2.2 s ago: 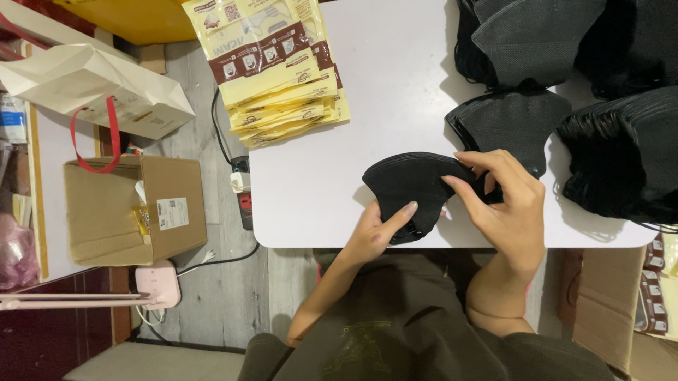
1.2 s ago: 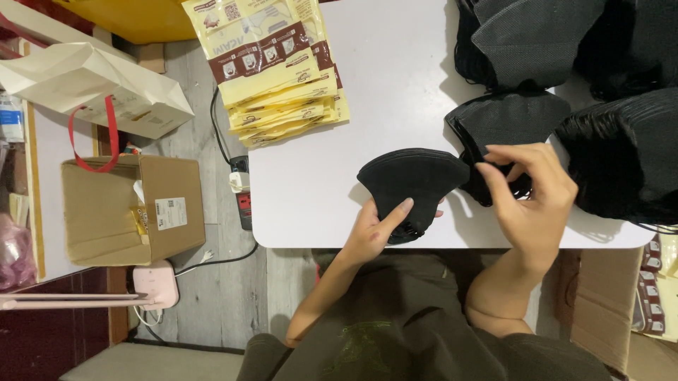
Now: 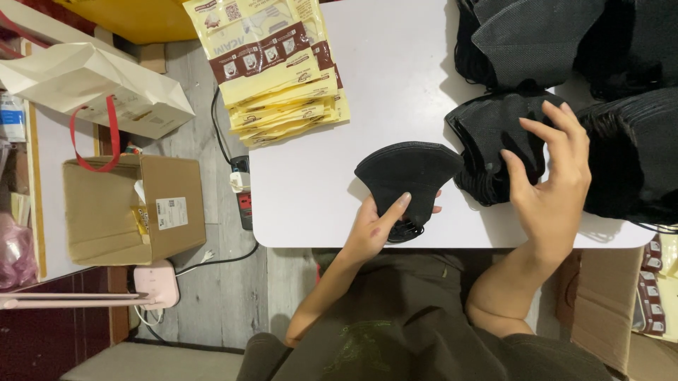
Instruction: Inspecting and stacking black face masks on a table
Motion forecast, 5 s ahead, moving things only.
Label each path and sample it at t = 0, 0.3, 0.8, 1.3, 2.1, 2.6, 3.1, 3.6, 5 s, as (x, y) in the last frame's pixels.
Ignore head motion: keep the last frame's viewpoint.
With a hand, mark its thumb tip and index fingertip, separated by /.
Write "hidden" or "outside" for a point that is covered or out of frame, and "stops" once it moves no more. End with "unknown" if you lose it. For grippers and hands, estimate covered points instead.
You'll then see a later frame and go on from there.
black face mask: (506, 129) (506, 129) (506, 129) (506, 129) (508, 128) (520, 136) (534, 153) (512, 181) (400, 182)
left hand: (408, 195)/(426, 181) (408, 195)/(427, 183) (408, 195)/(427, 183) (408, 196)/(427, 182) (407, 195)/(426, 181) (408, 195)/(426, 181) (408, 196)/(427, 182) (406, 194)/(424, 183) (402, 204)/(393, 181)
right hand: (510, 149)/(523, 124) (508, 148)/(526, 121) (505, 148)/(526, 116) (502, 147)/(535, 110) (499, 144)/(541, 106) (517, 146)/(540, 133) (525, 159)/(566, 130) (500, 192)/(571, 136) (415, 230)/(407, 184)

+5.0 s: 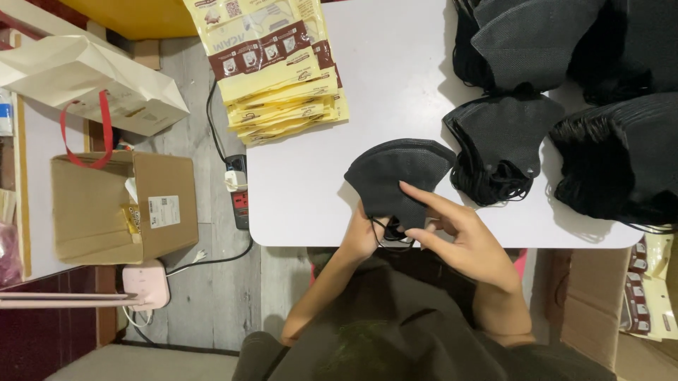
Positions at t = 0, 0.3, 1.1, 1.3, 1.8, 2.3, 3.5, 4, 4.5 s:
left hand: (400, 206)/(390, 183) (405, 203)/(395, 183) (413, 211)/(404, 189) (387, 220)/(398, 183) (393, 209)/(400, 187) (403, 195)/(414, 186) stops
right hand: (414, 231)/(406, 186) (417, 233)/(410, 186) (417, 227)/(412, 176) (423, 219)/(415, 174) (424, 214)/(415, 183) (418, 217)/(411, 183) (433, 172)/(461, 124) (435, 172)/(461, 125) (436, 170)/(445, 135)

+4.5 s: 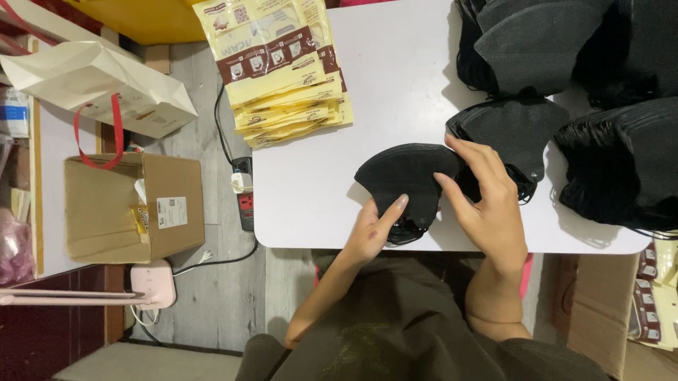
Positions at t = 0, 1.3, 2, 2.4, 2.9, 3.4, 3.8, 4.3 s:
right hand: (439, 173)/(448, 138) (439, 174)/(447, 141) (440, 174)/(454, 140) (441, 174)/(453, 142) (441, 174)/(452, 142) (442, 174)/(454, 144) (445, 169)/(457, 143) (472, 162)/(490, 144)

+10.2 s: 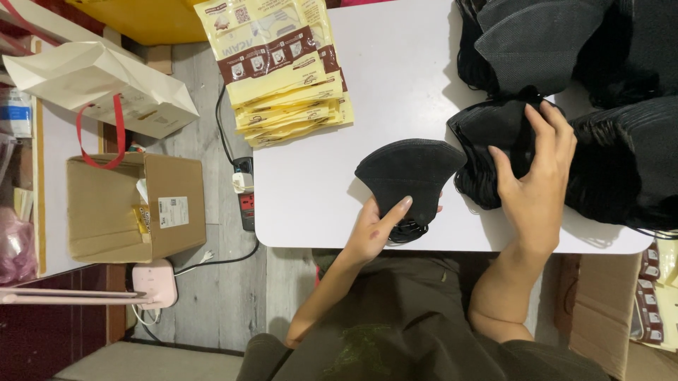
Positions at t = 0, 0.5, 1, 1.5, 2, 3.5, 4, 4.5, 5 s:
black face mask: (503, 128) (503, 128) (504, 128) (504, 128) (504, 128) (511, 131) (527, 151) (531, 160) (544, 158)
right hand: (496, 146)/(526, 109) (496, 145)/(529, 109) (496, 145)/(528, 109) (496, 146)/(527, 110) (497, 145)/(529, 109) (515, 148)/(535, 127) (525, 148)/(551, 131) (536, 156)/(578, 140) (572, 165)/(591, 165)

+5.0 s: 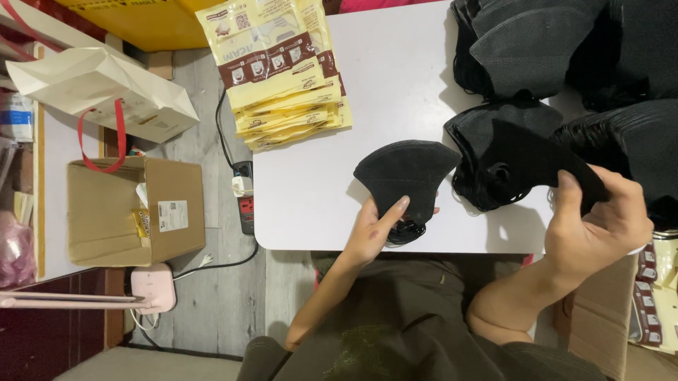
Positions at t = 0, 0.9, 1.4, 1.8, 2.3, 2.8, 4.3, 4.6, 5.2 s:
stack of black face masks: (406, 179) (405, 178) (404, 178) (404, 173) (405, 174) (407, 163) (412, 186) (411, 188) (407, 208)
black face mask: (540, 161) (540, 188) (490, 206) (463, 210) (423, 237) (409, 203) (412, 189) (411, 190) (407, 208)
left hand: (407, 199)/(420, 186) (407, 200)/(418, 187) (404, 198)/(414, 188) (402, 199)/(404, 196) (405, 198)/(417, 182) (395, 212)/(393, 196) (411, 215)/(412, 205) (375, 196)/(401, 180) (398, 187)/(404, 171)
right hand: (568, 167)/(587, 167) (599, 176)/(592, 179) (545, 190)/(532, 186) (517, 197)/(508, 193) (464, 226)/(464, 221) (452, 189)/(453, 186) (449, 165)/(461, 134) (451, 168)/(463, 137) (434, 189)/(448, 144)

